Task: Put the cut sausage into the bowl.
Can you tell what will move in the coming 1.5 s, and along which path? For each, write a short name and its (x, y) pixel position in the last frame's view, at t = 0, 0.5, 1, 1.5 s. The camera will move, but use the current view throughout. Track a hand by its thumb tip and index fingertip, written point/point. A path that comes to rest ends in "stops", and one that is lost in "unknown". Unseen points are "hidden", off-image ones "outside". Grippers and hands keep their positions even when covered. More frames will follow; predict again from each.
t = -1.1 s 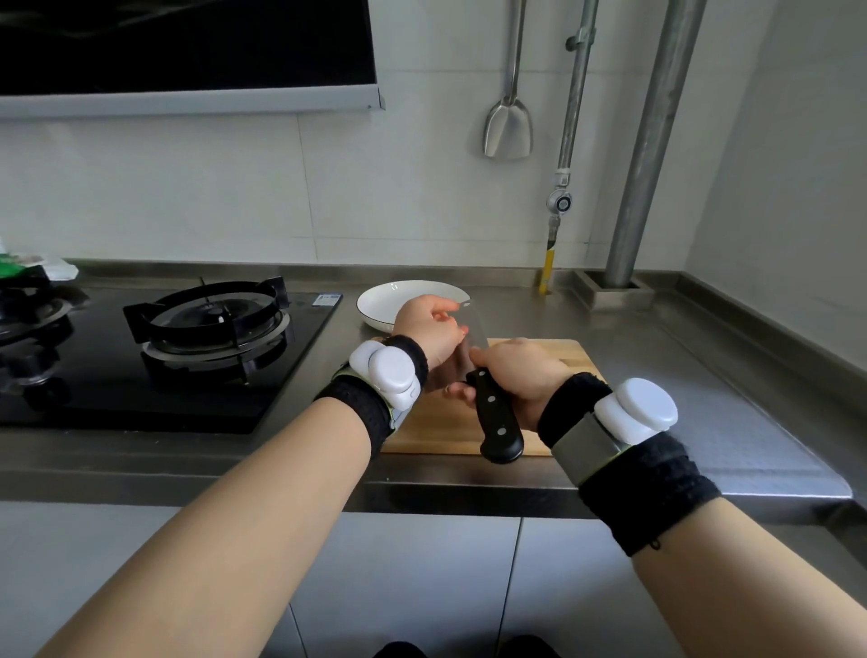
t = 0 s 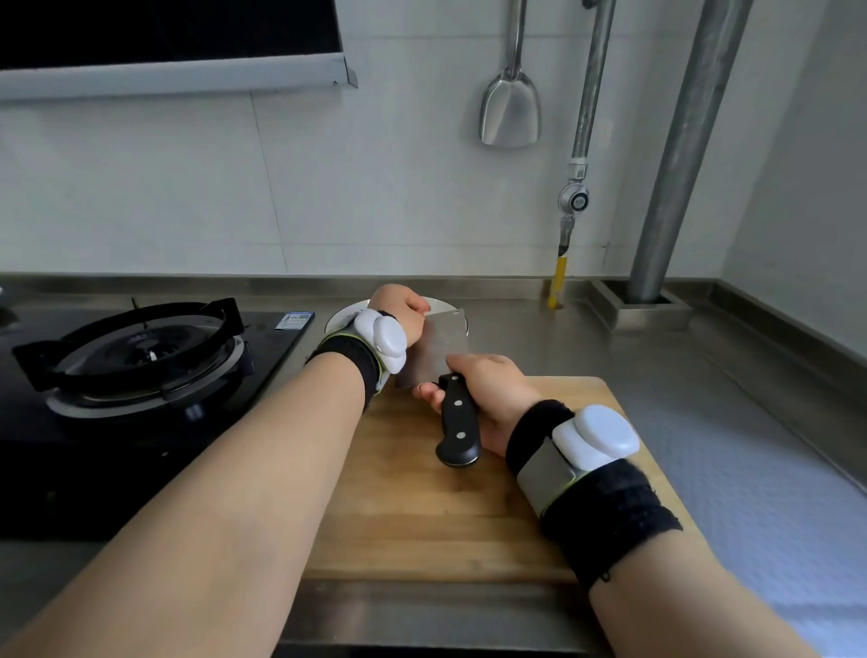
cleaver with black handle: (446, 366) (453, 363) (455, 359) (492, 416)
left hand: (412, 316)/(429, 311) (375, 315)/(385, 317) (378, 307)/(382, 305) (384, 348)/(393, 343)
right hand: (440, 359)/(431, 364) (450, 360)/(436, 363) (443, 350)/(440, 356) (510, 428)/(502, 426)

